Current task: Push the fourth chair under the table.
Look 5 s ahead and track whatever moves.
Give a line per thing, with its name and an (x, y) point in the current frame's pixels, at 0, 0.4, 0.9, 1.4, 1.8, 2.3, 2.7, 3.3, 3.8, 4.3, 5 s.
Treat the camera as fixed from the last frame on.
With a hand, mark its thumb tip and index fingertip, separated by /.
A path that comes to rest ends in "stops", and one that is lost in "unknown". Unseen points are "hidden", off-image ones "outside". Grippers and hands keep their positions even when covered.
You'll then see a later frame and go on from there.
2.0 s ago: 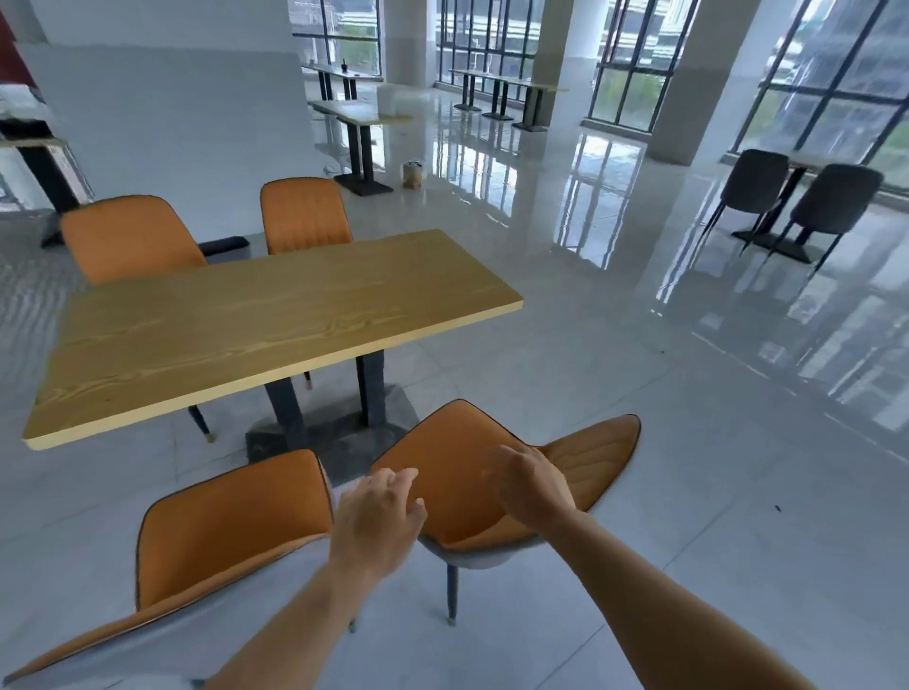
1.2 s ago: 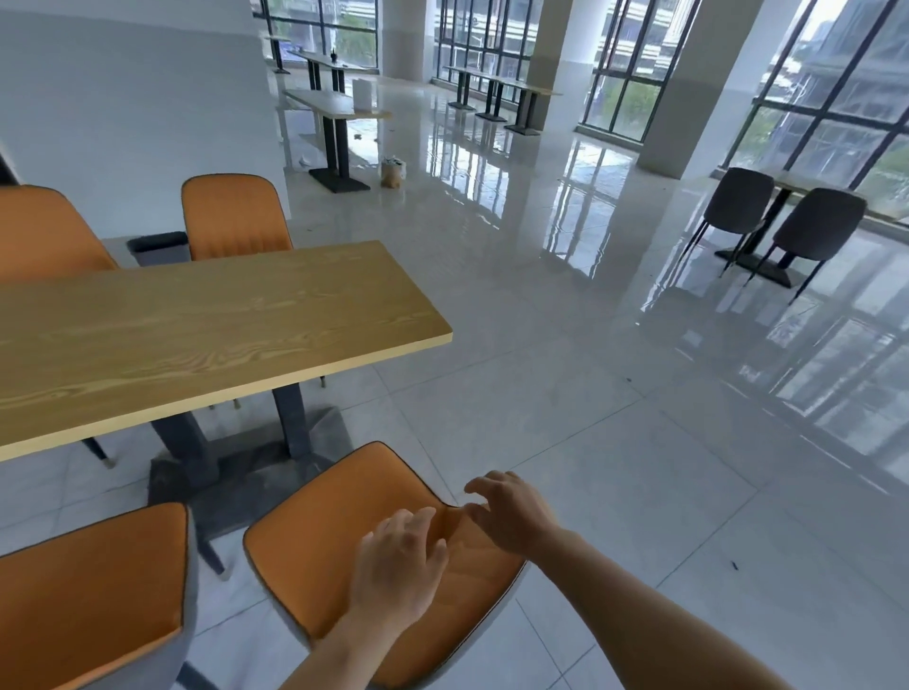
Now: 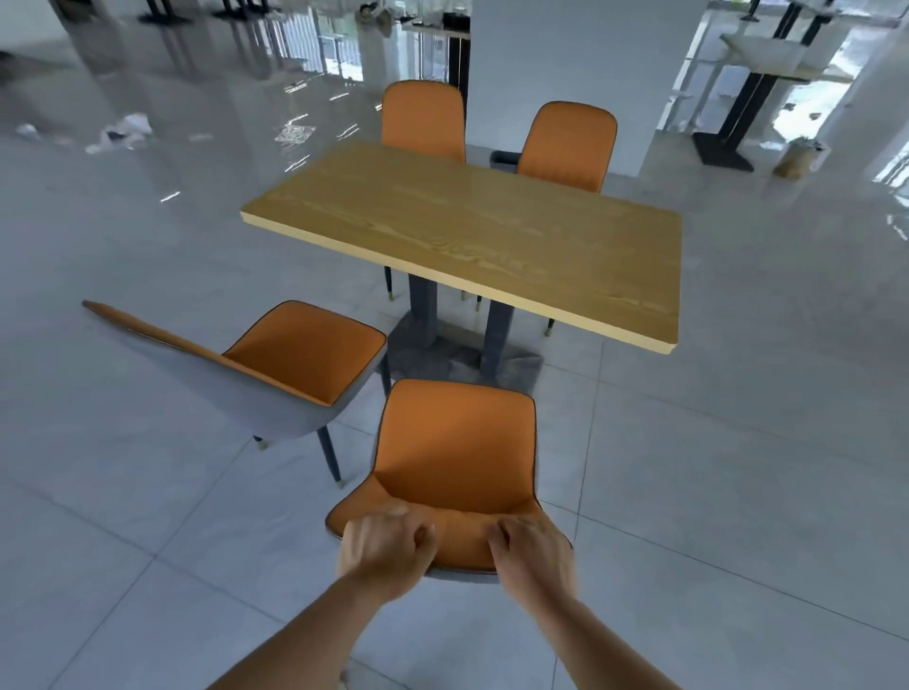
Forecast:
orange chair with grey back: (452, 477) (437, 451) (436, 433) (432, 429) (434, 424) (428, 422) (424, 425) (421, 425) (419, 426) stops
left hand: (429, 523)/(410, 544) (382, 470)/(361, 494) (378, 437)/(356, 464) (369, 431)/(343, 458) (361, 468)/(376, 442) (351, 468)/(360, 442) (339, 477)/(347, 448) (338, 469)/(355, 442) (333, 473)/(350, 446) (244, 381)/(258, 344) (189, 359)/(209, 351)
right hand: (497, 518)/(504, 551) (447, 483)/(449, 514) (449, 462)/(451, 480) (440, 453)/(438, 479) (378, 481)/(412, 458) (366, 476)/(399, 454) (361, 487)/(392, 462) (346, 475)/(386, 459) (339, 479)/(379, 456) (311, 485)/(356, 437) (325, 469)/(336, 437)

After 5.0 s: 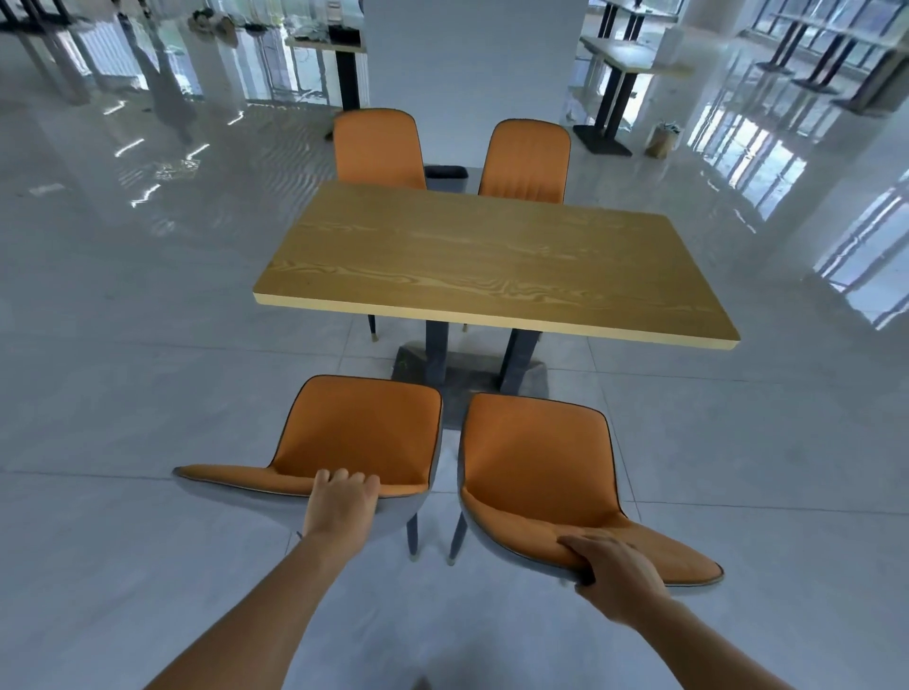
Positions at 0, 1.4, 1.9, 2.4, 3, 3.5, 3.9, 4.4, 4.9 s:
left hand: (356, 503)/(370, 484) (362, 499)/(374, 478) (408, 502)/(379, 476) (395, 483)/(375, 491) (395, 482)/(377, 487) (467, 508)/(460, 502) (574, 598)/(552, 542) (569, 583)/(556, 542) (571, 585)/(559, 543)
right hand: (575, 574)/(556, 534) (555, 576)/(543, 539) (543, 588)/(546, 540) (541, 578)/(551, 549) (543, 577)/(562, 571) (578, 539)/(579, 556) (617, 559)/(620, 569) (623, 552)/(619, 565) (626, 552)/(620, 568)

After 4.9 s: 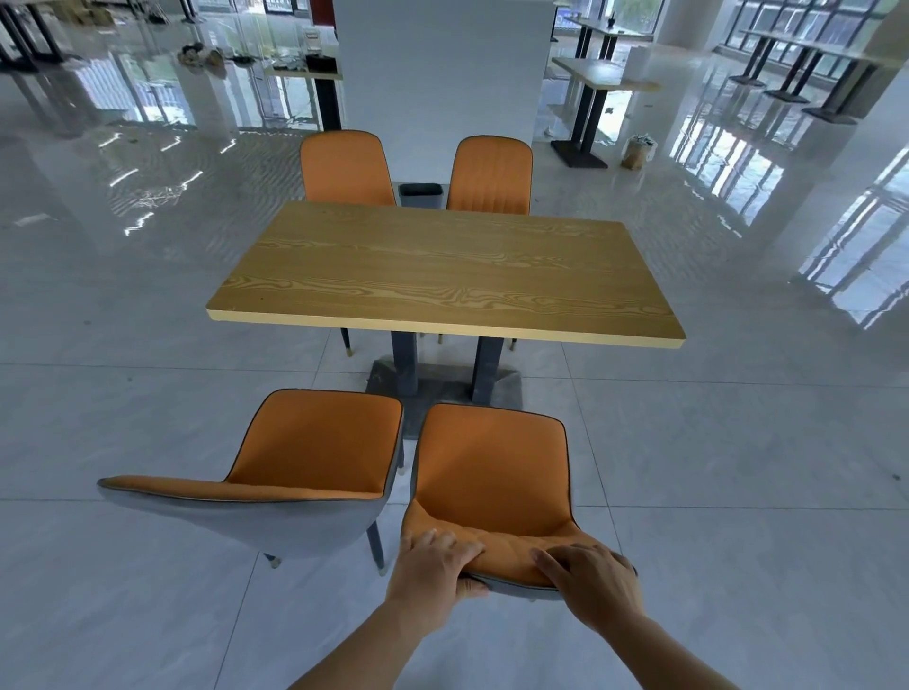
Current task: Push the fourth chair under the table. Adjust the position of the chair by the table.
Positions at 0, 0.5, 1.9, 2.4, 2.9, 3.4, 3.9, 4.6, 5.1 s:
orange chair with grey back: (493, 497) (495, 496) (541, 382) stops
left hand: (486, 581)/(481, 541) (485, 550)/(477, 548) (598, 454)/(575, 417) (774, 395)/(741, 366) (767, 297)/(739, 277) (714, 230)/(690, 217) (684, 197)/(661, 190) (612, 158)/(593, 156) (573, 146)/(557, 150)
right hand: (538, 545)/(543, 564) (539, 545)/(543, 560) (661, 467)/(664, 442) (835, 401)/(822, 382) (820, 295)/(808, 281) (752, 216)/(741, 209) (711, 179)/(699, 174) (623, 140)/(611, 138) (574, 125)/(561, 125)

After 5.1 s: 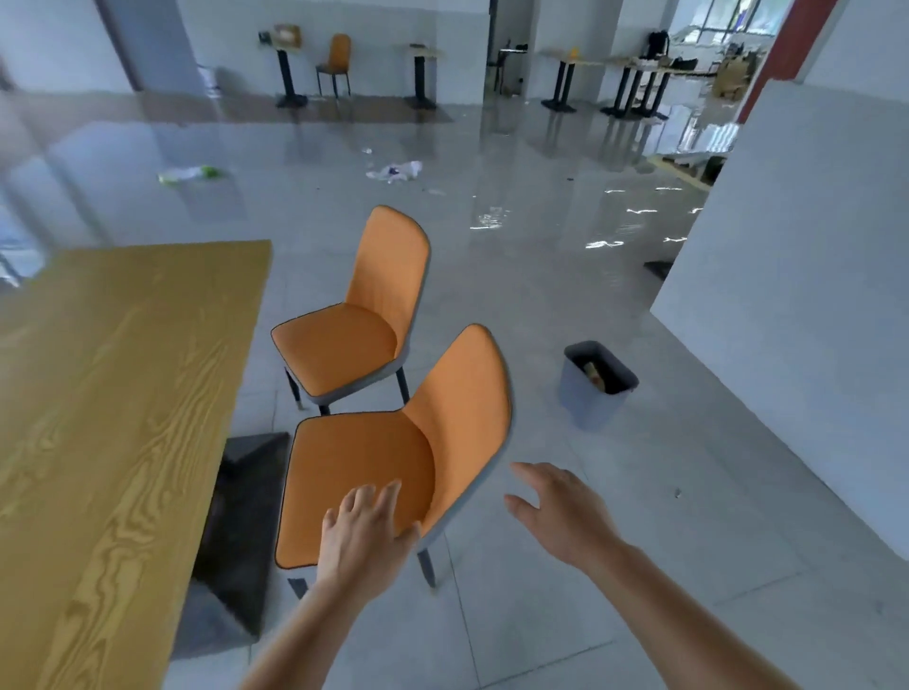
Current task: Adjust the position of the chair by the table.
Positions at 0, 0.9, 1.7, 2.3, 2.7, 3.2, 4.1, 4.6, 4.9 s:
orange chair with grey back: (398, 455) (398, 455) (418, 436) (415, 437) (412, 444) (407, 454) (403, 461) (397, 472) (397, 471)
left hand: (417, 513)/(395, 474) (454, 383)/(421, 380) (483, 386)/(484, 407) (488, 380)/(486, 398) (487, 381)/(495, 400) (486, 392)/(497, 407) (488, 392)/(502, 403) (485, 397)/(491, 410) (479, 377)/(482, 389)
right hand: (507, 488)/(513, 456) (471, 359)/(456, 353) (472, 353)/(478, 360) (471, 345)/(476, 352) (470, 349)/(478, 355) (472, 356)/(480, 362) (474, 355)/(483, 359) (472, 360)/(476, 367) (469, 346)/(467, 355)

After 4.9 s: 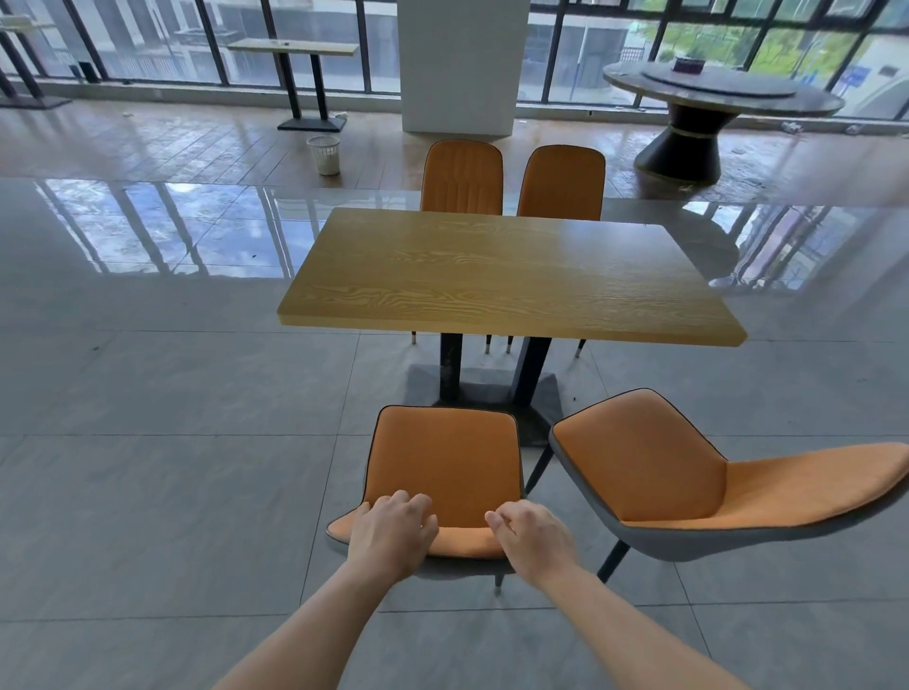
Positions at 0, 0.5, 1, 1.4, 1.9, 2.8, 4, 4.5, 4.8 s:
orange chair with grey back: (679, 481) (679, 481) (679, 481) (679, 481) (676, 469) (649, 494) (640, 487) stops
left hand: (430, 509)/(423, 520) (494, 509)/(483, 488) (560, 493)/(547, 471) (707, 496)/(684, 487) (893, 516)/(860, 505) (770, 545)/(785, 518) (722, 484)/(713, 521) (710, 480)/(703, 514) (712, 481)/(707, 516)
right hand: (489, 509)/(493, 521) (569, 504)/(570, 511) (678, 497)/(672, 488) (815, 483)/(803, 471) (876, 482)/(862, 482) (838, 511)/(832, 525) (800, 480)/(792, 498) (799, 476)/(796, 506) (789, 485)/(798, 517)

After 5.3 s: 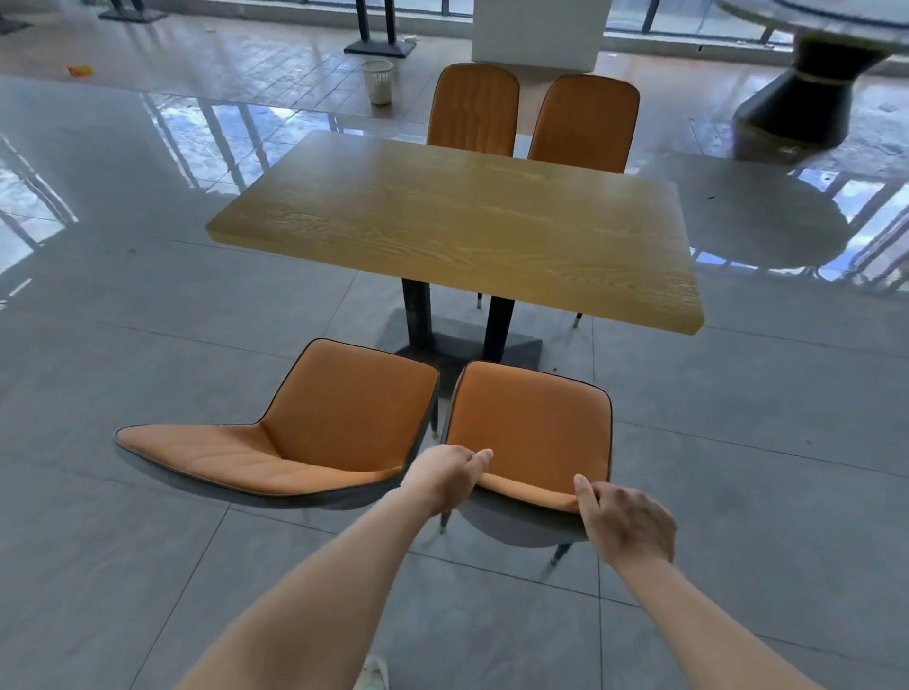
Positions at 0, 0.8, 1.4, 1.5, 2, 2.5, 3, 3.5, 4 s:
orange chair with grey back: (528, 451) (522, 474) (518, 475) (518, 475) (521, 481) (523, 485) (523, 487) (524, 490) (531, 495)
left hand: (487, 449)/(477, 486) (491, 510)/(488, 493) (509, 517)/(491, 494) (508, 518)/(490, 498) (515, 532)/(493, 513) (512, 532)/(493, 516) (516, 535)/(496, 515) stops
right hand: (585, 474)/(593, 517) (578, 499)/(592, 551) (572, 507)/(591, 547) (573, 506)/(591, 550) (577, 520)/(596, 572) (578, 522)/(596, 573) (578, 520)/(595, 570) (578, 519)/(597, 567) (598, 532)/(609, 570)

